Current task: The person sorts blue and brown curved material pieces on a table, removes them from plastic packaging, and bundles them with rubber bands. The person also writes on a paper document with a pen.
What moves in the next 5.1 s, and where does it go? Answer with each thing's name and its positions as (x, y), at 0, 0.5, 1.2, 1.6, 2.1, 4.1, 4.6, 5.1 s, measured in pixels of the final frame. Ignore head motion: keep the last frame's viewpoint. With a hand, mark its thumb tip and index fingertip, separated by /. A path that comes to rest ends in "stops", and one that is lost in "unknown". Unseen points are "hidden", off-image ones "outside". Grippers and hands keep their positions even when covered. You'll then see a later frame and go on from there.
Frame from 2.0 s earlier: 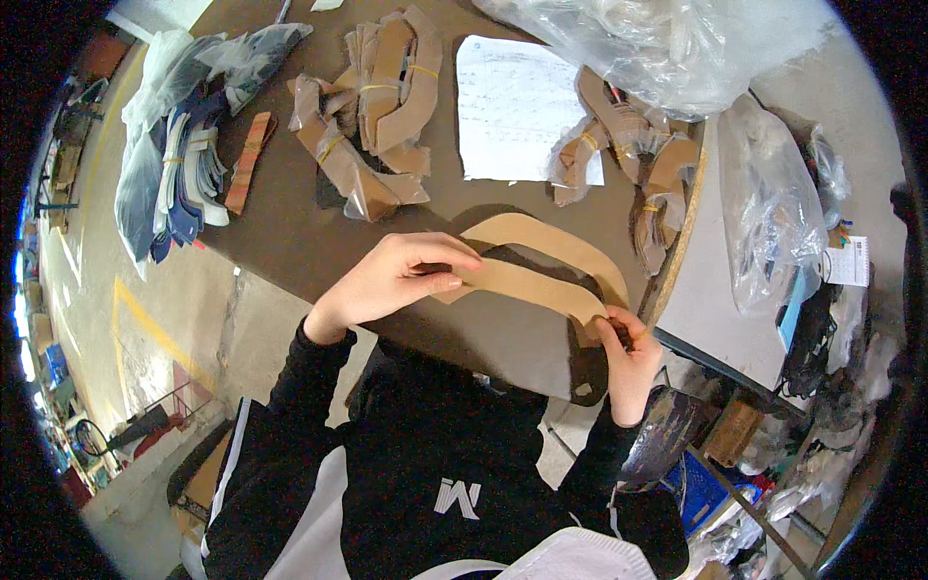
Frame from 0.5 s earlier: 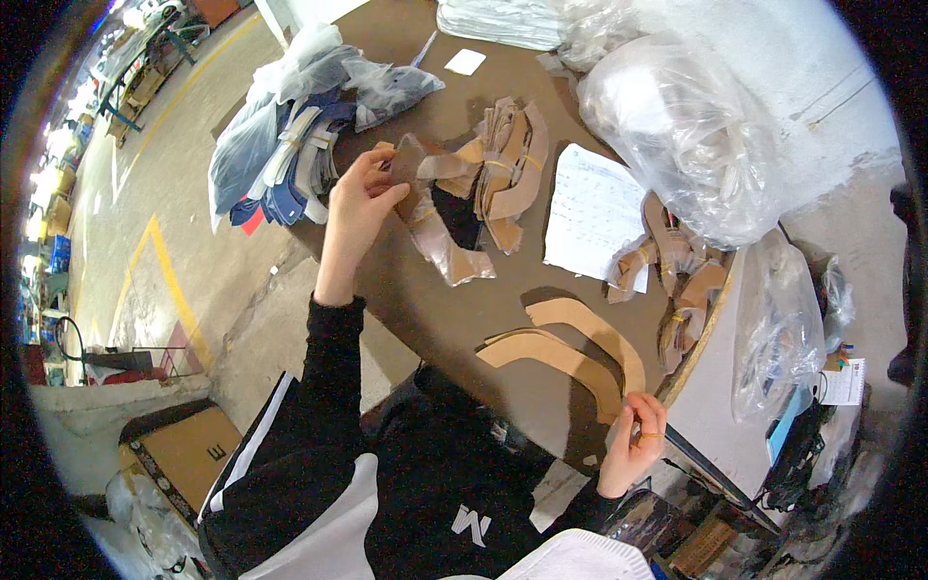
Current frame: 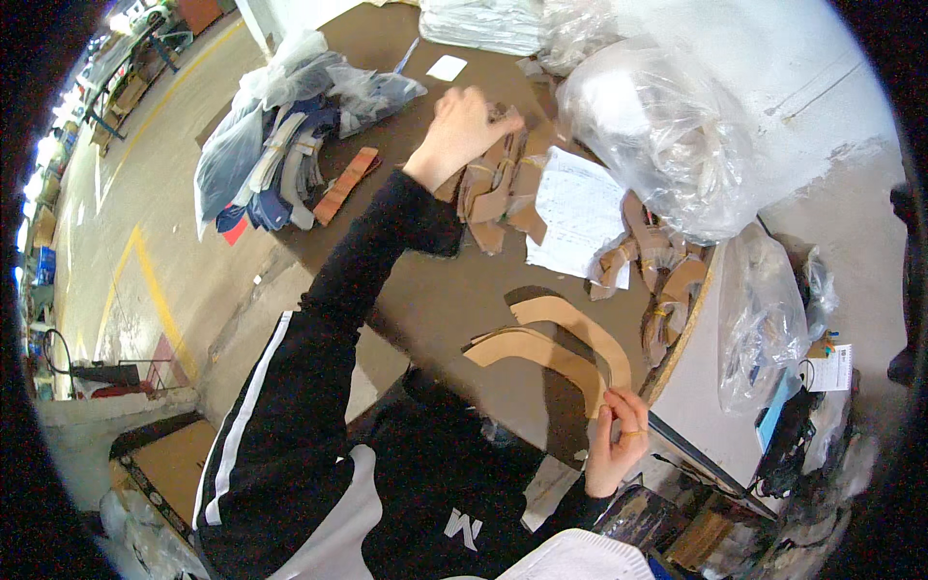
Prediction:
banded bundle of brown curved pieces: (528, 196) (528, 196) (528, 196) (533, 153) (535, 158) (528, 185) stops
banded bundle of brown pieces with plastic film: (484, 167) (456, 123) (439, 128) (432, 115) (443, 128) (430, 131) stops
left hand: (516, 130)/(484, 102) (438, 89)/(458, 88) (427, 73)/(485, 83) (430, 96)/(462, 91) (451, 105)/(468, 107) (501, 159)/(506, 150) (529, 317)/(535, 295) (541, 312)/(549, 294)
right hand: (605, 407)/(608, 396) (597, 349)/(599, 334) (638, 177)/(645, 157) (506, 201)/(529, 166) (535, 199)/(540, 178) unknown

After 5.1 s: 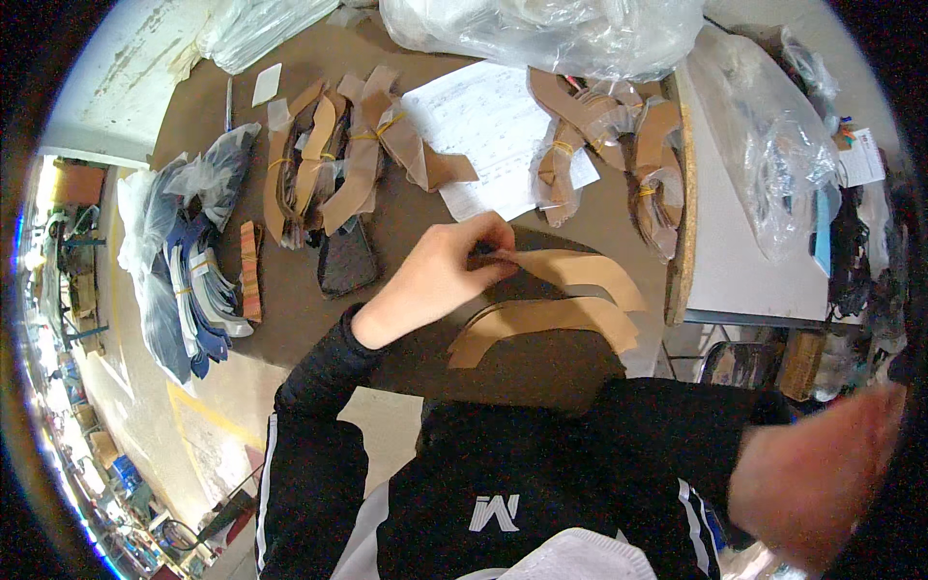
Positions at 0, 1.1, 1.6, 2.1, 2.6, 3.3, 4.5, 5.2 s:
curved tan strip stack: (548, 313) (542, 316) (551, 321) (547, 340) (556, 335) (560, 315) (569, 305) (567, 296)
curved tan strip stack: (571, 267) (546, 300) (554, 319) (555, 337) (565, 334) (571, 310) (572, 327) (568, 315)
left hand: (505, 273)/(504, 247) (507, 309)/(524, 292) (492, 331)/(486, 311) (480, 346)/(486, 313) (483, 325)/(502, 303) (498, 316)/(506, 302) (502, 332)/(500, 315) (497, 323)/(502, 294)
right hand: (828, 504)/(867, 446) (624, 319)/(623, 299) (624, 329)/(626, 314) (610, 343)/(614, 320) (630, 336)/(626, 313) (629, 328)/(632, 295) (624, 335)/(630, 322) (619, 317)/(630, 295)

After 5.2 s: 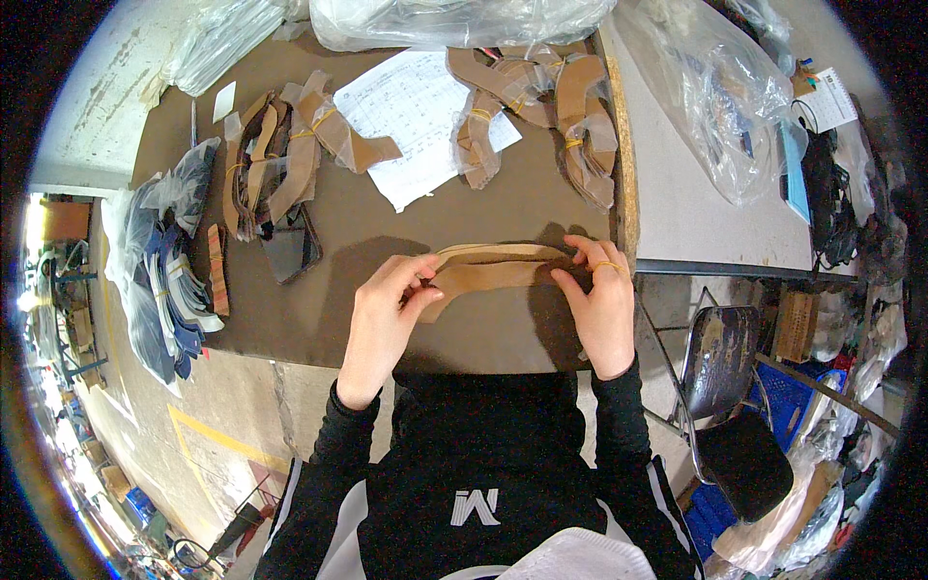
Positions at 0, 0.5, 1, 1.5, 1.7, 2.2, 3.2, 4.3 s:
curved tan strip stack: (500, 257) (492, 259) (493, 252) (509, 258) (509, 258) (502, 262) (451, 269) (451, 269)
curved tan strip stack: (500, 274) (497, 288) (493, 268) (511, 283) (508, 298) (503, 258) (461, 268) (461, 268)
blue ballpoint pen: (194, 120) (194, 120) (194, 120) (194, 120) (194, 120) (194, 120) (194, 120) (408, 188)
left hand: (436, 292)/(435, 262) (436, 301)/(440, 290) (419, 279)/(417, 266) (468, 300)/(472, 256) (452, 304)/(451, 285) (452, 295)/(448, 249) (364, 399)/(378, 367) (338, 231)/(354, 212)
right hand: (565, 274)/(572, 250) (570, 275)/(569, 255) (564, 269)/(566, 244) (564, 291)/(569, 287) (572, 304)/(572, 286) (561, 288)/(570, 243) (615, 280)/(623, 246) (458, 240)/(473, 169)

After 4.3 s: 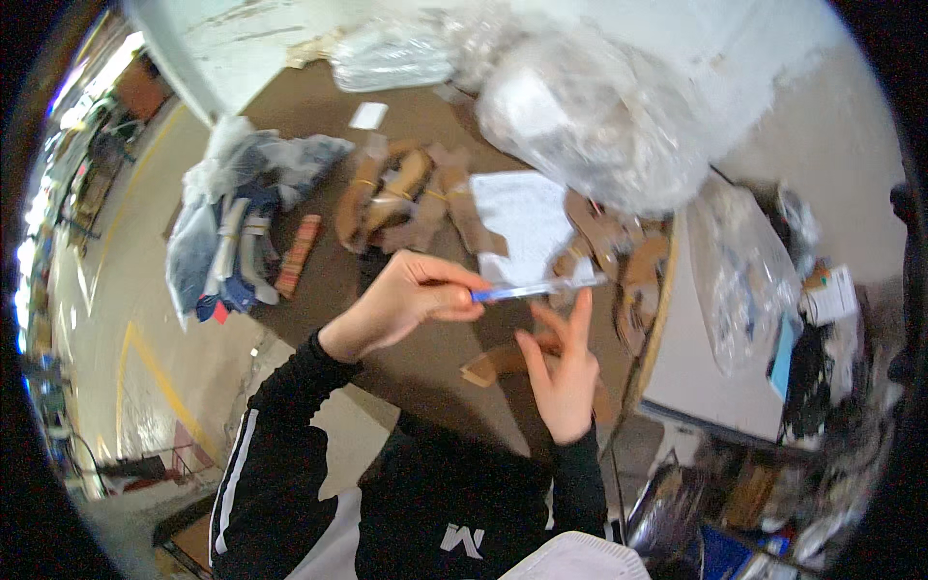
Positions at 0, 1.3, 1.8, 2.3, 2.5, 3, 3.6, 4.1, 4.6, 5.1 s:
blue ballpoint pen: (534, 289) (575, 395) (570, 392) (571, 393) (572, 396) (579, 397) stops
left hand: (466, 291)/(482, 284) (504, 370)/(531, 354) stops
right hand: (537, 339)/(573, 294) (545, 361)/(560, 383) (538, 359)/(553, 376) (541, 358)/(554, 377) (541, 361)/(553, 379) (552, 363)/(560, 383) (549, 361)/(562, 383) (557, 361)/(566, 383) stops

